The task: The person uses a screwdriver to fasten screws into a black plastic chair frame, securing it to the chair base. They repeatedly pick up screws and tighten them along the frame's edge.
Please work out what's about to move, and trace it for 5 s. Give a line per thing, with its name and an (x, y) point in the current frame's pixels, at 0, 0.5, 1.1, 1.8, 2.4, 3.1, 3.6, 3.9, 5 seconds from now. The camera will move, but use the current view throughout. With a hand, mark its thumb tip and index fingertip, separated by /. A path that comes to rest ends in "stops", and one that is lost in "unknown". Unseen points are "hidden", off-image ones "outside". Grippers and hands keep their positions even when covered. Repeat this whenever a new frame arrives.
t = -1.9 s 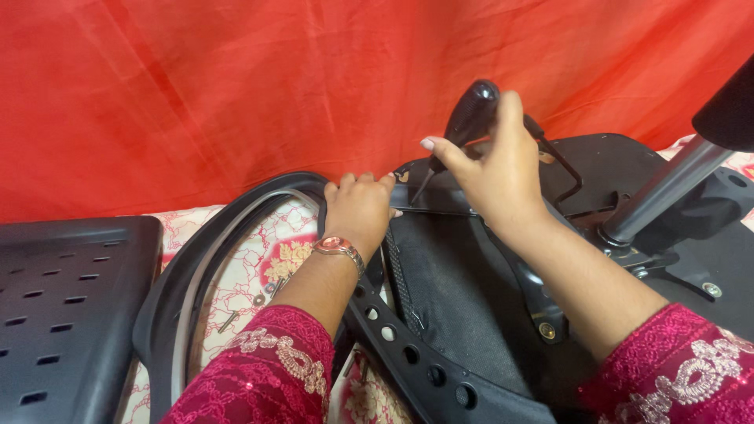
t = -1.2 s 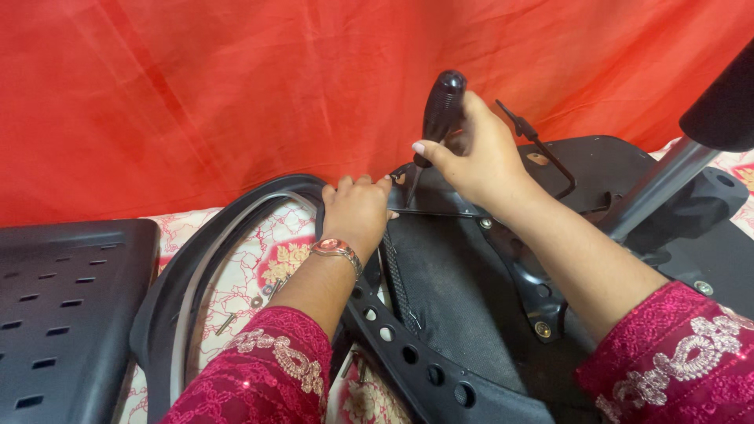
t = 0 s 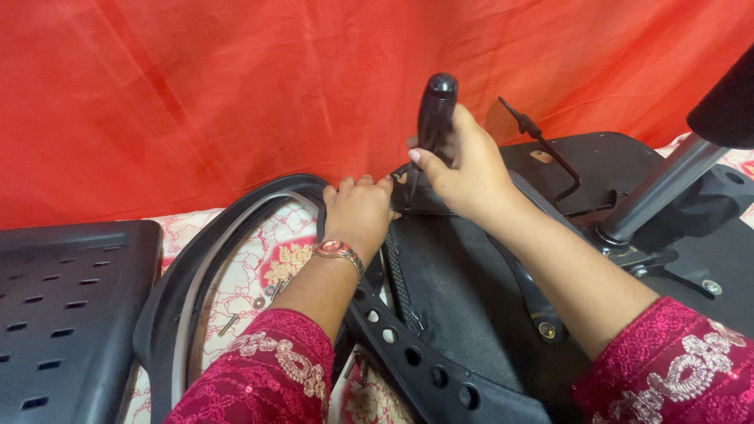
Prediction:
black-handled screwdriver: (431, 127) (436, 126) (435, 128) (437, 123) (447, 130) (445, 132) (465, 136) (461, 130) (518, 147)
left hand: (396, 215)/(385, 190) (394, 216)/(383, 191) (396, 215)/(385, 191) (396, 217)/(384, 190) (397, 216)/(386, 189) (397, 217)/(384, 191) (396, 215)/(385, 189) (393, 216)/(386, 188) (413, 212)/(402, 178)
right hand: (412, 152)/(427, 114) (416, 154)/(424, 117) (408, 149)/(427, 126) (419, 152)/(436, 115) (425, 155)/(433, 122) (424, 159)/(434, 128) (433, 156)/(446, 125) (436, 156)/(446, 121) (495, 150)/(514, 125)

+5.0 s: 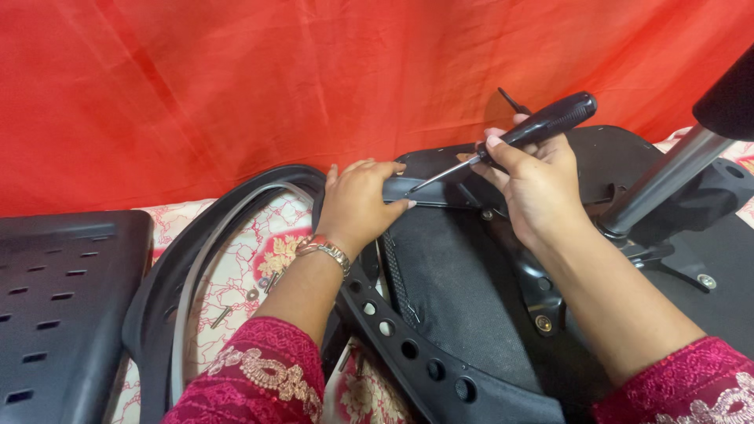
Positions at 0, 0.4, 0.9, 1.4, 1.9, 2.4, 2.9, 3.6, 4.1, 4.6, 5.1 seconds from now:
black-handled screwdriver: (518, 138) (526, 154) (518, 170) (521, 172) (553, 178) (500, 156) (456, 150) (489, 150) (495, 131) (472, 132) (459, 122)
black plastic armrest frame with round holes: (398, 336) (395, 335) (395, 335) (395, 335) (395, 336) (380, 339) (369, 352) (394, 366) stops
left hand: (411, 205)/(399, 169) (412, 209)/(410, 194) (293, 233)/(291, 235) (304, 270)/(298, 272) (327, 189)/(330, 199) (290, 195)/(301, 216) (276, 213)/(253, 234) (392, 220)/(384, 183) (397, 215)/(383, 192) stops
right hand: (495, 141)/(515, 116) (506, 151)/(521, 141) (507, 168)/(521, 153) (507, 174)/(520, 156) (524, 162)/(528, 155) (486, 187)/(508, 161) (450, 184)/(463, 156) (457, 150)/(486, 145) (469, 118)/(486, 129) (441, 128)/(465, 130) (423, 135)/(457, 117)

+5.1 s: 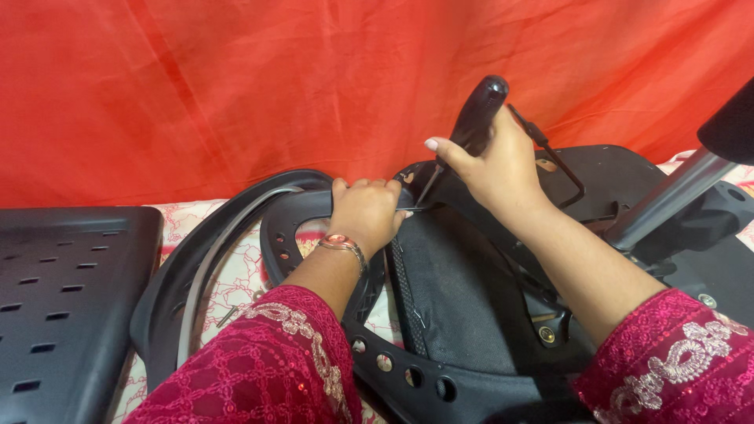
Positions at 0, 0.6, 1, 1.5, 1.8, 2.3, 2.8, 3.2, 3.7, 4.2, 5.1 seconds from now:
black-handled screwdriver: (469, 130) (452, 124) (448, 119) (457, 119) (452, 127) (453, 126) (451, 127) (451, 125) (454, 127) (459, 131) (464, 135)
right hand: (434, 140)/(467, 125) (427, 139)/(455, 119) (430, 143)/(449, 112) (437, 142)/(454, 109) (422, 146)/(447, 125) (432, 145)/(452, 120) (426, 150)/(448, 120) (431, 153)/(440, 121) (436, 156)/(450, 122) (432, 155)/(452, 129) (433, 160)/(462, 134)

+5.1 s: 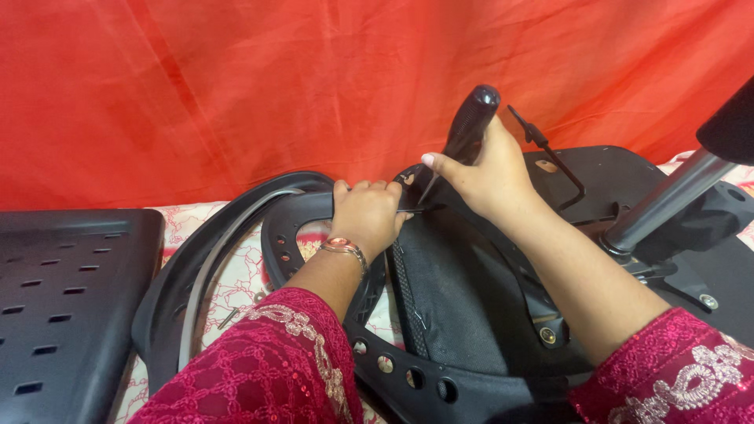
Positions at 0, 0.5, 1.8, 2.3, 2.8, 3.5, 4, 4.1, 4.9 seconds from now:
black-handled screwdriver: (463, 137) (454, 129) (455, 129) (461, 133) (475, 136) (516, 141) (501, 143) (504, 141) (493, 141)
left hand: (405, 217)/(392, 199) (405, 218)/(393, 198) (404, 219)/(391, 198) (404, 217)/(392, 199) (404, 219)/(391, 197) (406, 217)/(417, 202) (403, 218)/(407, 180) (404, 217)/(407, 180) (406, 218)/(403, 197)
right hand: (433, 162)/(461, 136) (431, 151)/(450, 121) (435, 156)/(444, 117) (432, 151)/(443, 123) (444, 147)/(462, 126) (489, 141)/(510, 128) (471, 147)/(492, 132) (475, 145)/(495, 131) (458, 152)/(478, 133)

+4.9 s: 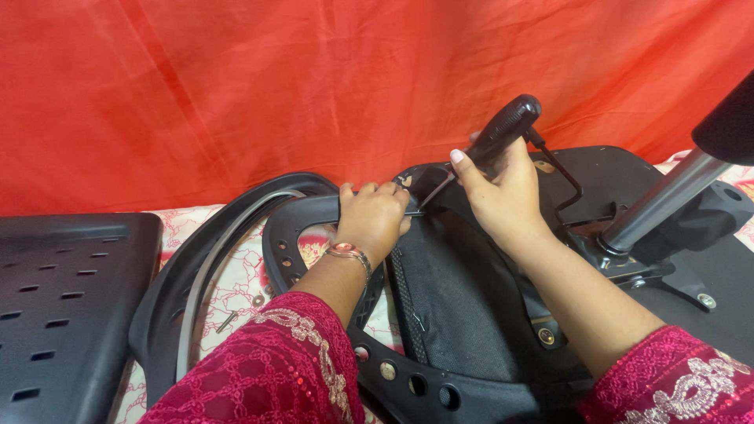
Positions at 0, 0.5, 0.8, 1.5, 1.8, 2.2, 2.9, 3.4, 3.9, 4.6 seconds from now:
black-handled screwdriver: (490, 144) (451, 128) (430, 127) (436, 136) (446, 133) (469, 126) (514, 150) stops
left hand: (404, 221)/(401, 200) (405, 222)/(403, 198) (405, 222)/(402, 203) (404, 222)/(402, 202) (405, 223)/(402, 199) (403, 223)/(401, 200) (418, 219)/(418, 211) (413, 210)/(410, 203) (416, 217)/(408, 200) (401, 224)/(402, 203)
right hand: (455, 155)/(475, 137) (428, 155)/(434, 121) (419, 157)/(424, 125) (421, 167)/(429, 140) (421, 162)/(430, 128) (442, 145)/(453, 111) (498, 148)/(512, 133) (500, 151)/(514, 136) (501, 149)/(514, 136) (483, 159)/(508, 141)

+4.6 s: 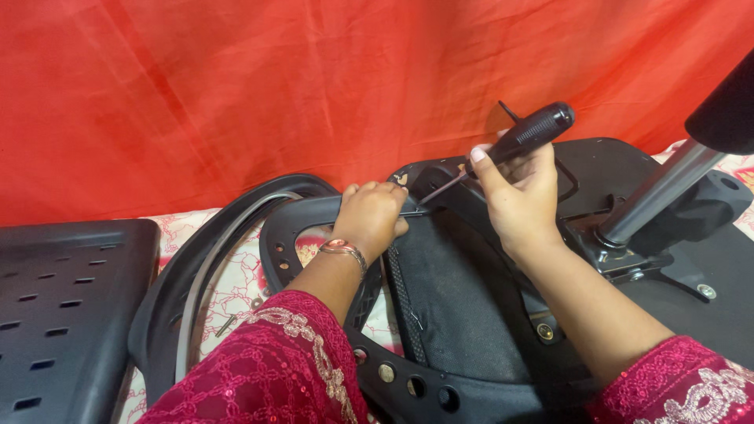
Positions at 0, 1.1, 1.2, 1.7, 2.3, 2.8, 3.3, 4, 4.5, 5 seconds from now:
black-handled screwdriver: (507, 147) (498, 149) (500, 148) (498, 149) (457, 131) (423, 123) (426, 124) (425, 126) (441, 126) (510, 129)
right hand: (478, 155)/(503, 136) (468, 160)/(494, 141) (471, 157)/(499, 138) (468, 158)/(494, 141) (437, 155)/(460, 113) (411, 151)/(416, 118) (406, 158)/(404, 127) (410, 157)/(409, 120) (428, 152)/(426, 121) (491, 134)/(502, 114)

